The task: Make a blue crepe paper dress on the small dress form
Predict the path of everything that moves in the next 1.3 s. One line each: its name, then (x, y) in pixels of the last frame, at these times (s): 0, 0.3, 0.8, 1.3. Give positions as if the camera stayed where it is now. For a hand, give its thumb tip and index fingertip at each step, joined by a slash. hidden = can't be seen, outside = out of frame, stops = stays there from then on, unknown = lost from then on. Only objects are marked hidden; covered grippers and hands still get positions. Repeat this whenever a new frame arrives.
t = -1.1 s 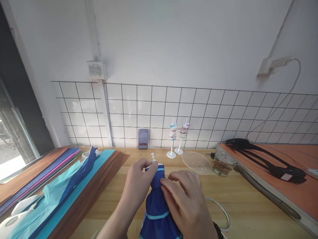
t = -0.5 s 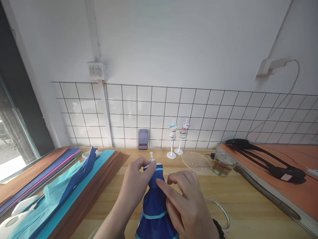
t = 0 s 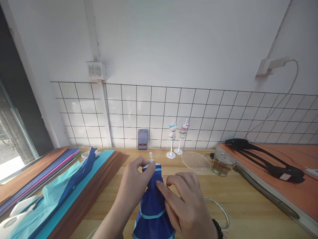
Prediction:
left hand: (155, 160)/(149, 173) (153, 158)/(149, 172) (159, 163)/(155, 172) (159, 165)/(157, 173)
right hand: (170, 191)/(157, 184) (172, 187)/(164, 184) (166, 185)/(170, 166) (166, 185)/(170, 163)

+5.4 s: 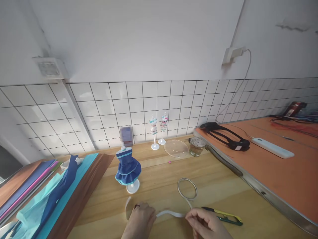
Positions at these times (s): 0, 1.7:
left hand: (151, 216)/(156, 223) (146, 224)/(151, 227)
right hand: (186, 215)/(186, 226) (199, 228)/(189, 216)

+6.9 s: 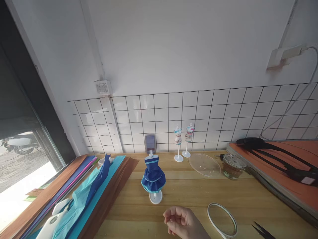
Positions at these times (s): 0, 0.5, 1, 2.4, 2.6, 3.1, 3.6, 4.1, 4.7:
small dress form with blue crepe paper dress: (154, 177) (154, 177) (154, 177) (156, 180) (155, 181) (155, 182) (156, 180) (158, 182) (159, 183)
right hand: (165, 223)/(164, 218) (164, 206)/(163, 203) (164, 183)/(162, 182) (169, 175)/(169, 172) (166, 176)/(166, 173) (167, 177)/(165, 173) (166, 180)/(162, 173) stops

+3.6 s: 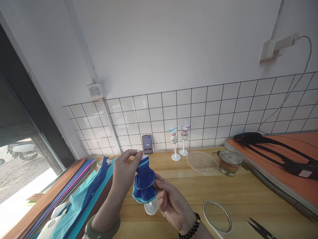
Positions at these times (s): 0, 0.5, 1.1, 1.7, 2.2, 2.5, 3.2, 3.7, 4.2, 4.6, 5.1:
small dress form with blue crepe paper dress: (146, 181) (147, 183) (147, 184) (147, 184) (146, 185) (145, 186) (144, 186) (143, 186) (142, 185) (143, 187) (142, 189)
left hand: (143, 152)/(141, 155) (143, 151)/(141, 154) (141, 150)/(140, 154) (140, 151)/(139, 154) (140, 152)/(139, 155) (141, 153)/(139, 155) (139, 151)/(137, 154) (139, 150)/(137, 154) (136, 150)/(136, 154) (138, 154)/(140, 154) (137, 159)/(141, 159)
right hand: (156, 180)/(154, 174) (155, 180)/(156, 173) (155, 180)/(156, 172) (159, 179)/(159, 173) (159, 179)/(158, 173) (160, 179)/(158, 175) (155, 183)/(154, 175) (149, 187)/(157, 172) (156, 180)/(156, 176) (156, 180)/(155, 176) (153, 184)/(151, 178)

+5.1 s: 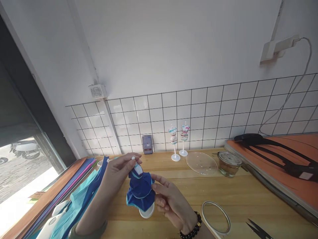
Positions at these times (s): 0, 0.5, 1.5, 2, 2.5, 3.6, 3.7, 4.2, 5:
small dress form with blue crepe paper dress: (141, 188) (140, 188) (140, 190) (139, 190) (140, 194) (135, 204) (137, 203) (147, 199) (163, 211)
left hand: (136, 158)/(140, 158) (136, 159)/(139, 159) (136, 159)/(138, 158) (131, 160)/(134, 159) (132, 164)/(135, 163) (132, 161)/(133, 164) (133, 160)/(135, 161) (147, 156)/(147, 160) (170, 166)/(168, 172)
right hand: (151, 183)/(150, 177) (148, 186)/(153, 173) (150, 185)/(151, 176) (152, 181)/(151, 175) (154, 178)/(152, 174) (150, 183)/(145, 179) (150, 183)/(144, 179) (161, 174)/(158, 169) (168, 173)/(159, 168)

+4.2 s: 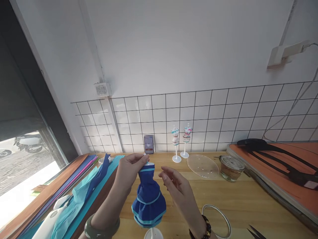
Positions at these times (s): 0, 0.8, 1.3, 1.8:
small dress form with blue crepe paper dress: (149, 197) (165, 210) (166, 207) (168, 203)
left hand: (150, 155)/(149, 159) (173, 166)/(171, 172) (177, 169)/(173, 161) (157, 177)/(168, 180)
right hand: (163, 173)/(160, 169) (171, 173)/(162, 167) (174, 174)/(167, 170) (177, 171)/(172, 165)

